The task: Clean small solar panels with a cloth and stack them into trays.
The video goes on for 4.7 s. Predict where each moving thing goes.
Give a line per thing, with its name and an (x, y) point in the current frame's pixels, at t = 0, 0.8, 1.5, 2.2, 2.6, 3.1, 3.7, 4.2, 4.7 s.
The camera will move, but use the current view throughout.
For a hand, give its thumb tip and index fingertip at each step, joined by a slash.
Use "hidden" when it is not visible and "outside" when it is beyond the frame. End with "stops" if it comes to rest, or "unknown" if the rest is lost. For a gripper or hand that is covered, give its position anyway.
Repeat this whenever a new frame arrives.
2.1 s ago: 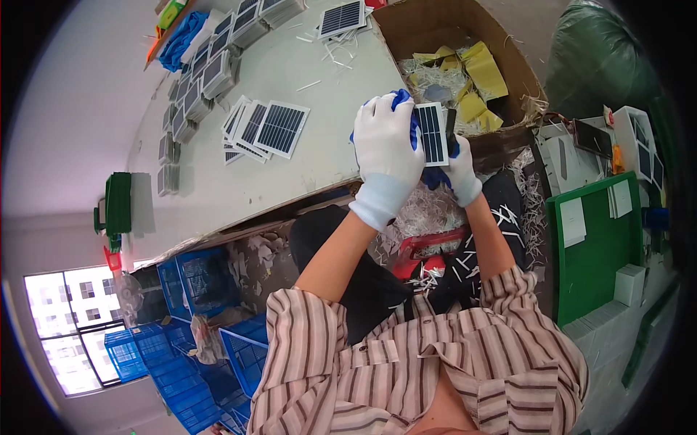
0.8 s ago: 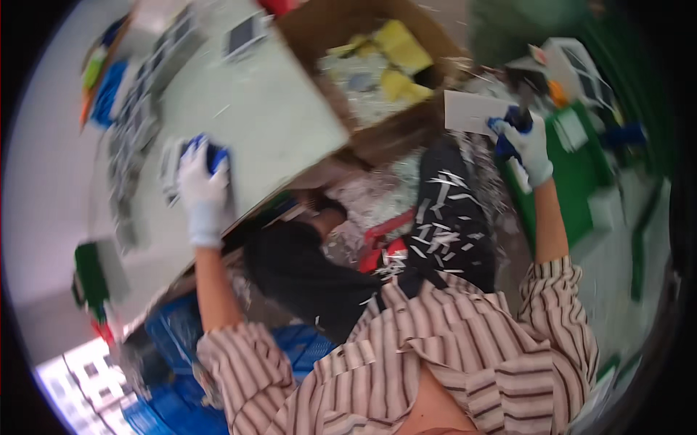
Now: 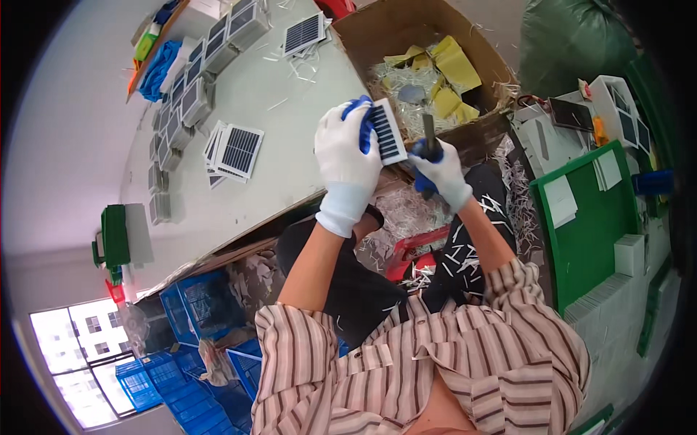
dark-handled trimming knife: (429, 141) (424, 160) (415, 127) (415, 126) (415, 126) (424, 159) (425, 133) (429, 179) (487, 170)
small white-edged solar panel: (378, 135) (376, 138) (377, 131) (384, 134) (376, 136) (388, 132) (388, 138) (383, 139) (393, 136)
left hand: (370, 130)/(368, 106) (377, 128)/(371, 102) (372, 131)/(369, 104) (379, 139)/(372, 108) (371, 135)/(373, 109) (381, 133)/(374, 103) (384, 137)/(383, 107) (378, 133)/(380, 108) (386, 136)/(384, 112)
right hand: (411, 156)/(418, 155) (397, 182)/(403, 159) (399, 151)/(398, 146) (385, 114)/(372, 105) (398, 153)/(397, 152) (398, 160)/(405, 139) (404, 157)/(403, 155) (396, 213)/(397, 195) (395, 107)/(383, 116)

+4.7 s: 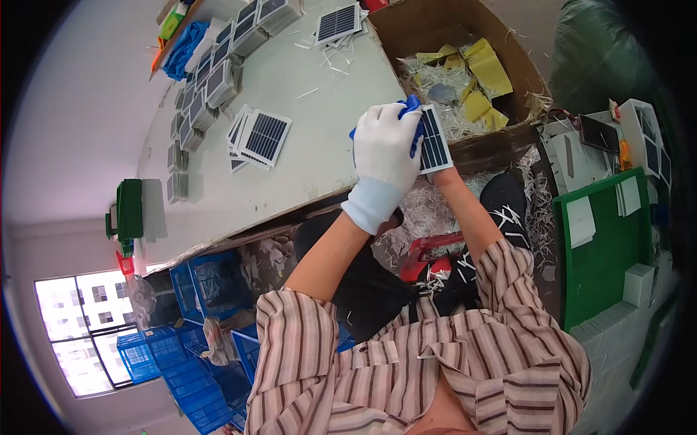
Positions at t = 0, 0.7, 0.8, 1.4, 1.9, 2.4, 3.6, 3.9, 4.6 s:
dark-handled trimming knife: (512, 181) (580, 180) (605, 210) (603, 190) (479, 153) (451, 179) (437, 192) (438, 190) (441, 186)
small white-edged solar panel: (425, 140) (541, 160) (572, 195) (578, 219) stops
small white-edged solar panel: (266, 137) (266, 137) (266, 137) (308, 131) (405, 144) (413, 141) (397, 141) (408, 130) (402, 140)
left hand: (416, 138)/(416, 114) (251, 124)/(232, 121) (255, 124)/(245, 119) (322, 143)/(305, 107) (420, 165)/(421, 133) (412, 128)/(409, 104) (405, 132)/(406, 104) (413, 136)/(410, 106) (407, 133)/(411, 108)
right hand: (425, 108)/(413, 116) (561, 177)/(564, 166) (590, 209)/(592, 204) (597, 203)/(606, 198) (455, 168)/(464, 165) (426, 193)/(426, 188) (420, 207)/(423, 190) (425, 137)/(422, 125) (420, 196)/(424, 189)

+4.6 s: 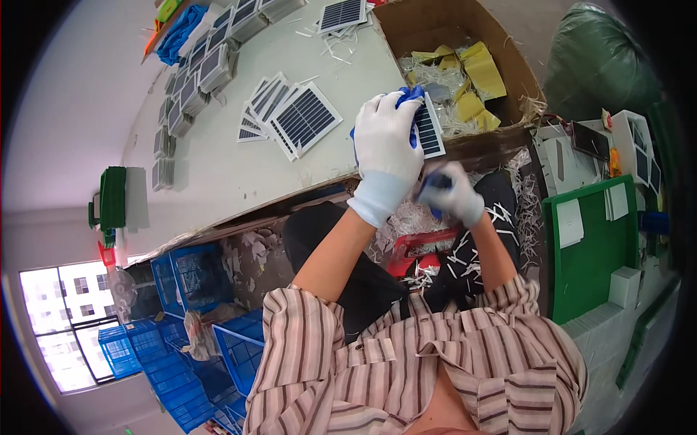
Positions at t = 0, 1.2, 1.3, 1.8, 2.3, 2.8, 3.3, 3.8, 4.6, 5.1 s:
dark-handled trimming knife: (438, 182) (452, 172) (447, 162) (451, 129) (605, 205) (519, 178) (415, 211) (426, 78) (459, 143) (456, 134)
small white-edged solar panel: (417, 128) (418, 127) (422, 126) (421, 131) (583, 212) (572, 223) stops
small white-edged solar panel: (305, 119) (305, 119) (305, 119) (305, 119) (304, 119) (406, 124) (412, 129) (423, 133) (430, 127) (421, 128)
left hand: (409, 126)/(416, 102) (412, 123)/(411, 96) (414, 124)/(411, 96) (412, 127)/(410, 94) (299, 116)/(304, 89) (405, 120)/(401, 92) (410, 120)/(415, 95) (423, 129)/(419, 95) (418, 131)/(419, 101) (406, 131)/(404, 102)
right hand: (417, 191)/(421, 184) (413, 188)/(417, 172) (421, 159)/(427, 144) (435, 129)/(439, 104) (590, 211)/(595, 216) (511, 179)/(516, 174) (406, 210)/(408, 201) (429, 106)/(409, 107) (420, 137)/(422, 126) (429, 146)/(426, 143)

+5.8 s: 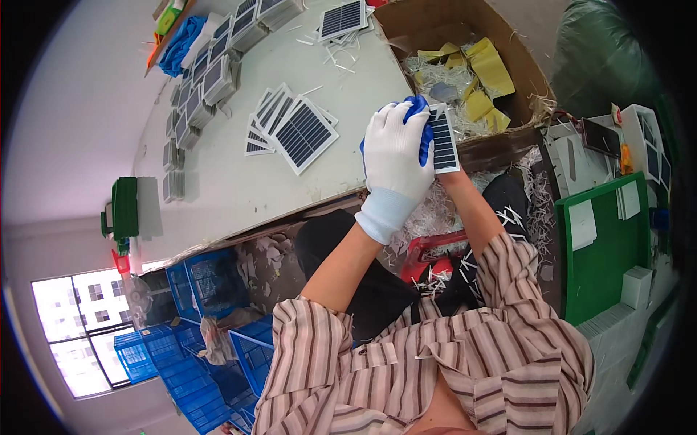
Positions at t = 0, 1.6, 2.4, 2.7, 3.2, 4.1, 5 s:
dark-handled trimming knife: hidden (531, 152) (524, 172) (465, 152) (470, 151) (480, 150) (460, 167)
small white-edged solar panel: (433, 140) (492, 150) (582, 227) stops
small white-edged solar panel: (303, 135) (303, 135) (435, 150) (444, 147) (443, 142) (434, 151) (436, 149)
left hand: (426, 143)/(421, 113) (363, 141)/(335, 100) (413, 142)/(410, 104) (428, 133)/(428, 100) (430, 137)/(428, 101) (418, 137)/(427, 109) (427, 130)/(424, 101)
right hand: (431, 109)/(412, 105) (517, 156)/(519, 141) (508, 175)/(519, 166) (437, 166)/(436, 159) (451, 118)/(429, 107) (461, 163)/(458, 155) (435, 166)/(439, 147)

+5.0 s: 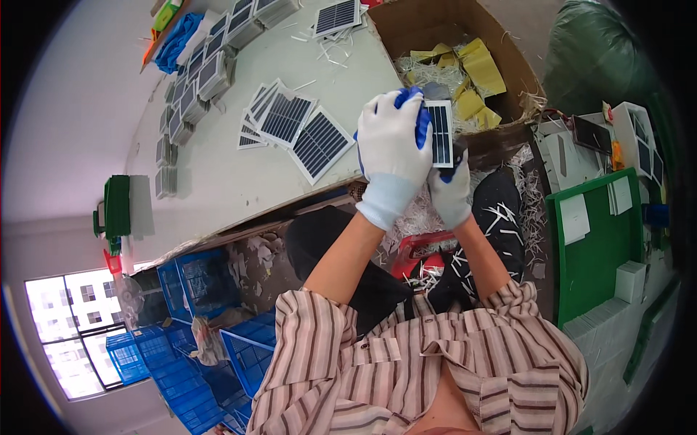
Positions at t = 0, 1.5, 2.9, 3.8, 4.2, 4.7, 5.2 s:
dark-handled trimming knife: (453, 161) (449, 135) (454, 161) (599, 185) (590, 192) (454, 140) hidden
small white-edged solar panel: (427, 134) (416, 142) (429, 136) (573, 188) (574, 220) stops
small white-edged solar panel: (321, 145) (321, 145) (321, 145) (367, 132) (387, 128) (428, 134) (433, 131)
left hand: (420, 123)/(417, 94) (410, 131)/(407, 100) (426, 126)/(423, 96) (358, 163)/(356, 130) (374, 133)/(365, 98) (415, 129)/(416, 100) (422, 134)/(419, 103)
right hand: (428, 160)/(432, 141) (429, 138)/(418, 130) (424, 167)/(435, 151) (576, 193)/(578, 195) (580, 199)/(587, 198) (430, 161)/(429, 154) (440, 119)/(421, 106)

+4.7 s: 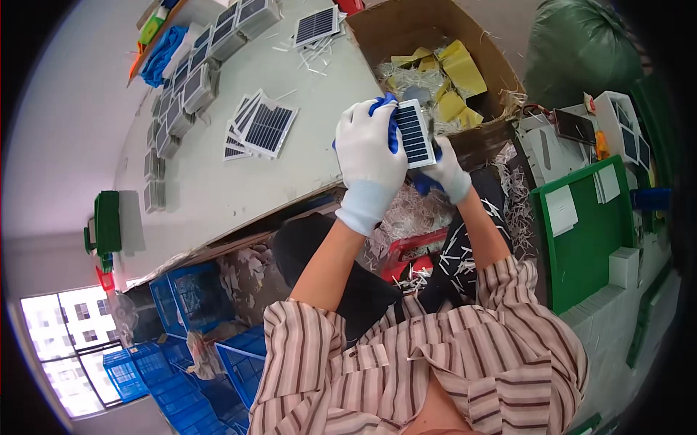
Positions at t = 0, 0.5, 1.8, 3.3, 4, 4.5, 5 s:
dark-handled trimming knife: (433, 141) hidden hidden (422, 195) (422, 112) (573, 172) (586, 181)
small white-edged solar panel: (405, 136) (411, 133) (399, 143) (401, 142) (397, 140) (535, 177) (562, 213)
small white-edged solar panel: (269, 127) (269, 127) (269, 127) (269, 127) (269, 127) (291, 130) (285, 123)
left hand: (394, 132)/(393, 104) (400, 137)/(395, 107) (391, 145)/(389, 114) (388, 143)/(397, 113) (386, 137)/(390, 110) (302, 141)/(282, 110) (296, 135)/(293, 107)
right hand: (410, 164)/(409, 156) (419, 121)/(400, 111) (411, 126)/(394, 121) (405, 208)/(404, 199) (407, 124)/(413, 104) (555, 184)/(557, 180) (575, 187)/(581, 181)

